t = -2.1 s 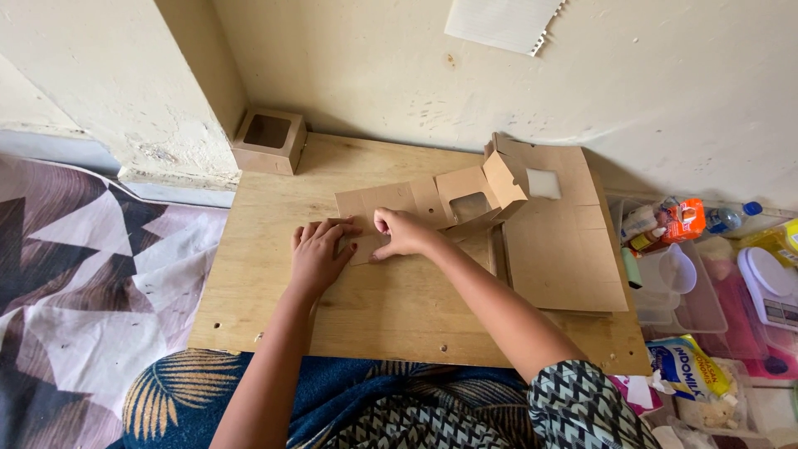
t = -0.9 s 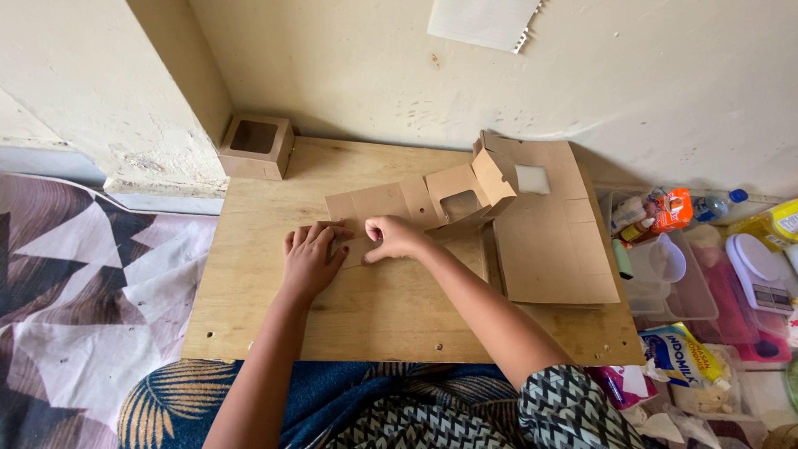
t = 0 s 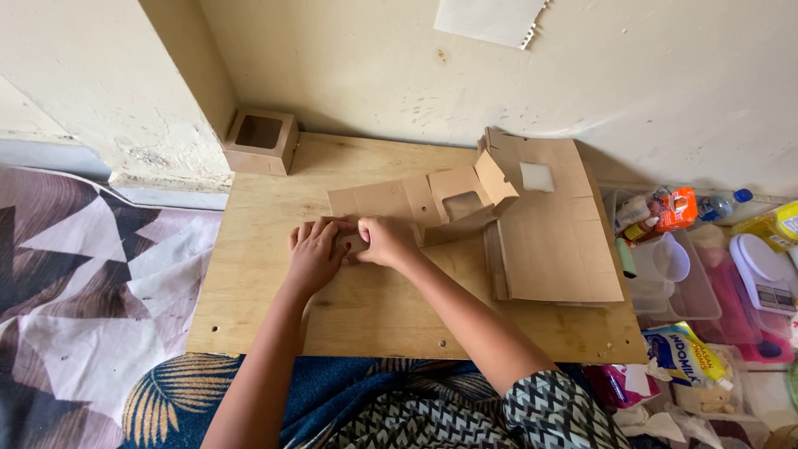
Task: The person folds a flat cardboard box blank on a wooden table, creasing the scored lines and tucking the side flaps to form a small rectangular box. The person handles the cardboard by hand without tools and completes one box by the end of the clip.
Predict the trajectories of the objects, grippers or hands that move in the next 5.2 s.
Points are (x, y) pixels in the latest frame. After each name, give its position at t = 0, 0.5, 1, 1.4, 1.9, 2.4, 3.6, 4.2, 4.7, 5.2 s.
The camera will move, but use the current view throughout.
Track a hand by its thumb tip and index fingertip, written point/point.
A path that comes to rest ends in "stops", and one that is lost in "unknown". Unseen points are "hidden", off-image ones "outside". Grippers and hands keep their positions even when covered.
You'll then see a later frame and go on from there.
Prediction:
brown cardboard box blank with window: (421, 203) (422, 206) (422, 206) (423, 207) (422, 208) (412, 210) (363, 221) (394, 238) (401, 230) (391, 256)
left hand: (351, 248)/(343, 235) (350, 246)/(344, 235) (350, 247)/(342, 233) (351, 246)/(344, 233) (341, 243)/(348, 231) (314, 259)/(300, 234) (314, 224)/(283, 208) (356, 233)/(348, 207) (360, 227)/(356, 197) (366, 244)/(385, 221)
right hand: (354, 263)/(369, 245) (369, 261)/(375, 245) (357, 266)/(367, 246) (357, 260)/(368, 246) (414, 253)/(413, 247) (403, 251)/(405, 231) (427, 228)/(428, 204) (425, 246)/(433, 237) (454, 242)/(459, 217) (455, 252)/(427, 236)

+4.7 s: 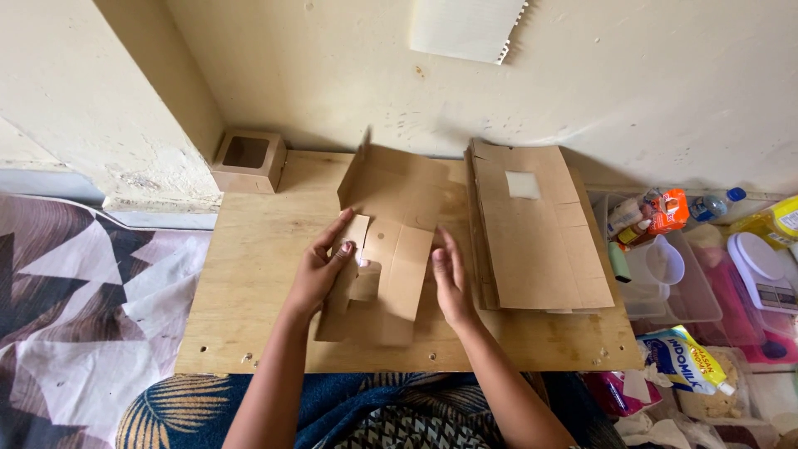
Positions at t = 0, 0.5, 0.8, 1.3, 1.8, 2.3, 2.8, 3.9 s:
brown cardboard box blank with window: (387, 239) (377, 265) (372, 269) (341, 256) stops
left hand: (347, 237)/(343, 208) (351, 254)/(370, 231) (341, 247)/(354, 238) (394, 280)/(395, 250) (392, 274)/(406, 246) (404, 271)/(409, 243) stops
right hand: (438, 249)/(445, 224) (442, 259)/(412, 244) (433, 280)/(408, 257) (393, 298)/(402, 256) (438, 285)/(422, 261) (444, 290)/(409, 268) (429, 290)/(419, 273) (416, 255)/(424, 251)

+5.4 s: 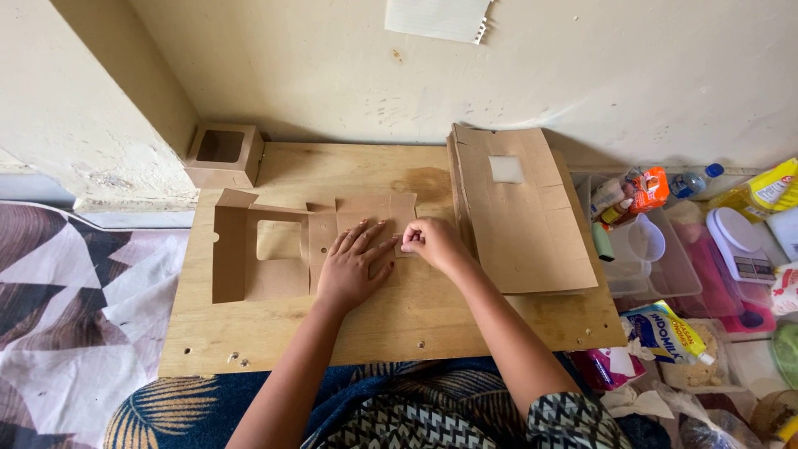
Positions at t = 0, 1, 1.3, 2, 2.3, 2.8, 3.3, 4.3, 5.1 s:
left hand: (393, 265)/(397, 242) (391, 267)/(397, 243) (390, 267)/(396, 244) (389, 268)/(395, 246) (390, 267)/(395, 245) (390, 267)/(393, 245) (390, 266)/(393, 244) (367, 259)/(383, 229) (357, 291)/(359, 250)
right hand: (404, 250)/(407, 246) (401, 262)/(414, 242) (413, 261)/(423, 245) (413, 262)/(424, 240) (410, 262)/(422, 236) (401, 264)/(417, 235) (399, 265)/(415, 234) (422, 255)/(419, 241) (382, 292)/(386, 245)

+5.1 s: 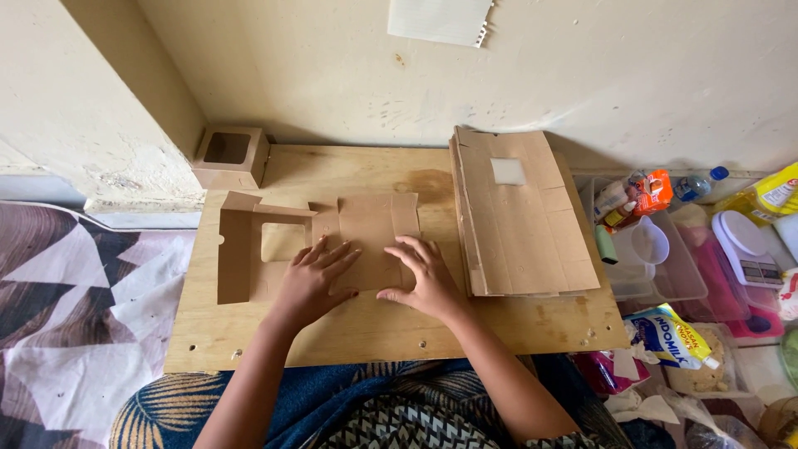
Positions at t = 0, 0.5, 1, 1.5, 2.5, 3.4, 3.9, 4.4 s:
left hand: (357, 295)/(359, 254) (350, 301)/(334, 248) (345, 295)/(337, 245) (351, 292)/(342, 247) (365, 270)/(366, 260) (363, 262)/(365, 256) (366, 274)/(361, 261) (367, 275)/(362, 261)
right hand: (382, 296)/(386, 249) (395, 269)/(398, 251) (404, 270)/(396, 248) (383, 289)/(385, 250) (385, 267)/(390, 258) (383, 264)/(388, 261) (386, 276)/(387, 263) (371, 281)/(381, 263)

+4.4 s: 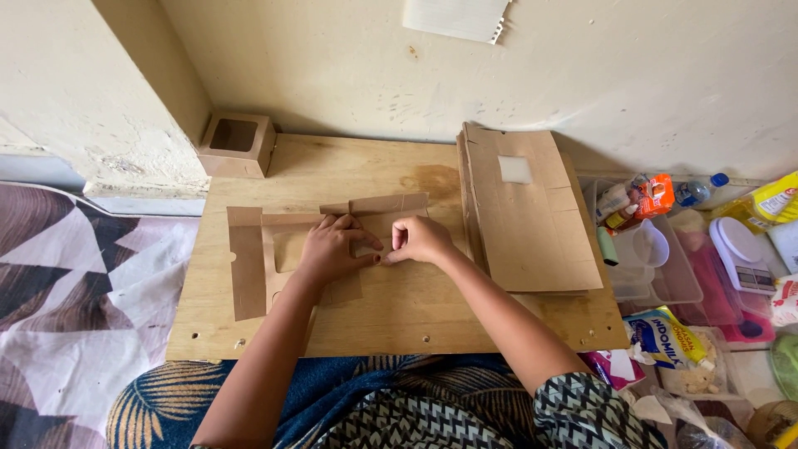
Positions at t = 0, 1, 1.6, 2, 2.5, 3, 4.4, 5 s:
brown cardboard box blank with window: (334, 237) (334, 239) (336, 241) (334, 240) (335, 238) (338, 235) (378, 235) (380, 230)
left hand: (380, 262)/(374, 248) (374, 264)/(374, 246) (367, 261)/(371, 246) (368, 263)/(370, 247) (368, 262)/(375, 242) (373, 256)/(372, 235) (389, 281)/(386, 271) (382, 256)/(379, 236)
right hand: (384, 267)/(394, 250) (397, 263)/(409, 236) (398, 266)/(412, 234) (387, 270)/(402, 230) (378, 266)/(396, 228) (379, 264)/(397, 227) (396, 297)/(392, 263) (390, 258)/(399, 246)

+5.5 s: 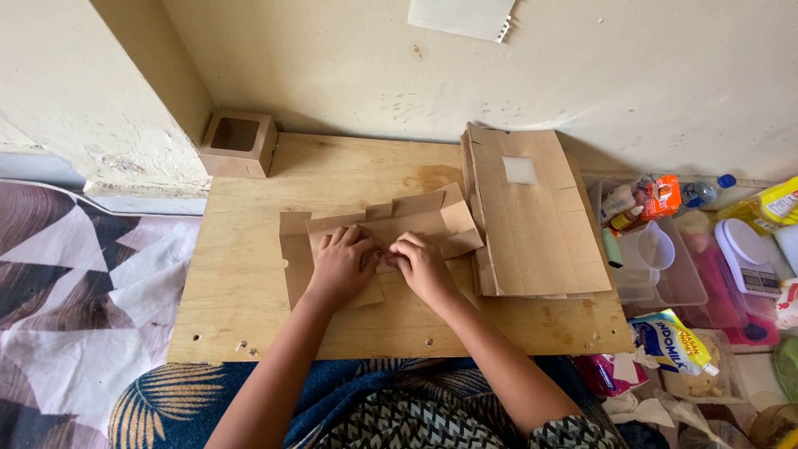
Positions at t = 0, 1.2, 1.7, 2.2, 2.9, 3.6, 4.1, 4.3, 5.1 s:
brown cardboard box blank with window: (380, 232) (380, 234) (380, 234) (379, 235) (377, 234) (375, 226) (399, 229) stops
left hand: (379, 255)/(378, 249) (376, 262)/(375, 246) (377, 264)/(376, 250) (378, 267)/(373, 249) (367, 321)/(373, 257) (356, 274)/(362, 259) (387, 293)/(391, 267) (386, 296)/(391, 264) (362, 288)/(366, 280)
right hand: (395, 259)/(391, 254) (384, 271)/(392, 262) (397, 275)/(404, 257) (384, 282)/(396, 252) (394, 263)/(394, 253) (397, 240)/(385, 239) (420, 281)/(396, 254) (392, 314)/(390, 263) (395, 281)/(392, 267)

